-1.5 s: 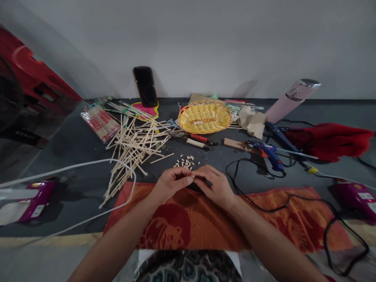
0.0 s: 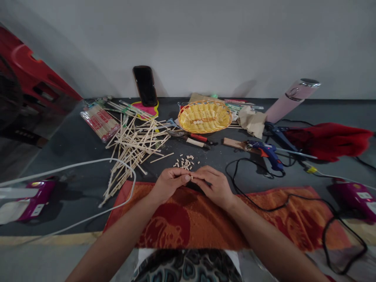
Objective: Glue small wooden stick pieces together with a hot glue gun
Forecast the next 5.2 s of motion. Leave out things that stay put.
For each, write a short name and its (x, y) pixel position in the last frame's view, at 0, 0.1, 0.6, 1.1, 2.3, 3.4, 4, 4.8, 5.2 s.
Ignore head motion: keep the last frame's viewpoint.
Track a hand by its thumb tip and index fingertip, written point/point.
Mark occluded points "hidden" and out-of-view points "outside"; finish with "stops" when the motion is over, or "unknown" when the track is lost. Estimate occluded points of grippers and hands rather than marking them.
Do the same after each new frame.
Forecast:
right hand: (195, 180)/(190, 176) (195, 180)/(189, 176) (195, 180)/(190, 176) (195, 180)/(191, 176) (197, 179)/(191, 177) (194, 183)/(190, 178) (196, 183)/(190, 176) (196, 180)/(191, 178) (216, 164)/(211, 157)

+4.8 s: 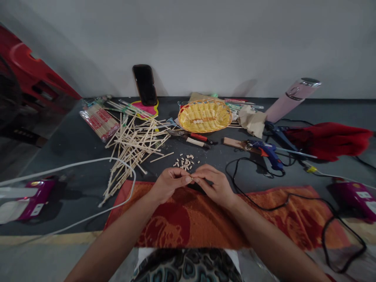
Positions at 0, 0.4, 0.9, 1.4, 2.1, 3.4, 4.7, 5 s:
blue hot glue gun: (268, 150) (268, 150) (265, 149) (249, 154) (212, 164) (211, 166) (258, 147) (264, 151)
small glued wooden stick assembly: (192, 179) (187, 172) (183, 165) (179, 161) (179, 161) (179, 162) (177, 160) (176, 160)
left hand: (192, 178)/(191, 181) (187, 171)/(189, 175) (180, 165)/(183, 168) (176, 162)/(180, 163) (176, 161)/(180, 163) (177, 161)/(179, 165) (174, 161)/(177, 162) (174, 161)/(176, 161)
right hand: (197, 180)/(191, 177) (217, 164)/(211, 156) (268, 154)/(273, 154) unknown

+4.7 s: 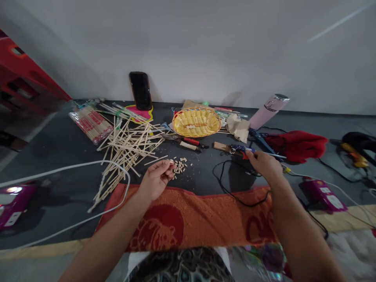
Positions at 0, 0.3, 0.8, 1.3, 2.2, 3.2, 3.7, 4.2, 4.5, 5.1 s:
small glued wooden stick assembly: (172, 162) (171, 162) (172, 162) (180, 169) (181, 172) (185, 177) stops
left hand: (169, 163)/(172, 163) (169, 163)/(171, 163) (170, 163)/(172, 164) (180, 169)/(181, 172) (182, 171)/(183, 175) (184, 175)/(184, 180) stops
right hand: (248, 152)/(253, 159) (221, 158)/(218, 155) (187, 169)/(185, 170) (190, 172)/(188, 172) (189, 174)/(188, 174) (187, 181)/(183, 172) stops

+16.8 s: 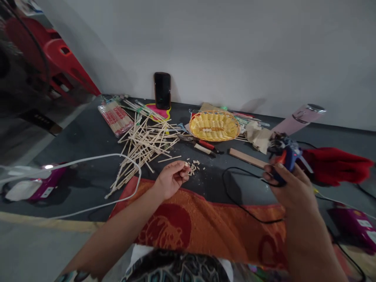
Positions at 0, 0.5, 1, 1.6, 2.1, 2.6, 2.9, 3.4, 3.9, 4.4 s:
blue hot glue gun: (286, 154) (236, 165) (225, 171) (223, 172) (223, 172) (222, 172) (221, 173) (264, 160) (261, 161) (263, 163)
right hand: (277, 165)/(274, 161) (231, 177)/(225, 173) (224, 182)/(217, 184) (220, 184)/(217, 187) (220, 184)/(217, 187) (220, 184)/(215, 186) (220, 185)/(215, 186) (262, 165)/(258, 169) (264, 167)/(268, 169) (209, 169)/(206, 166)

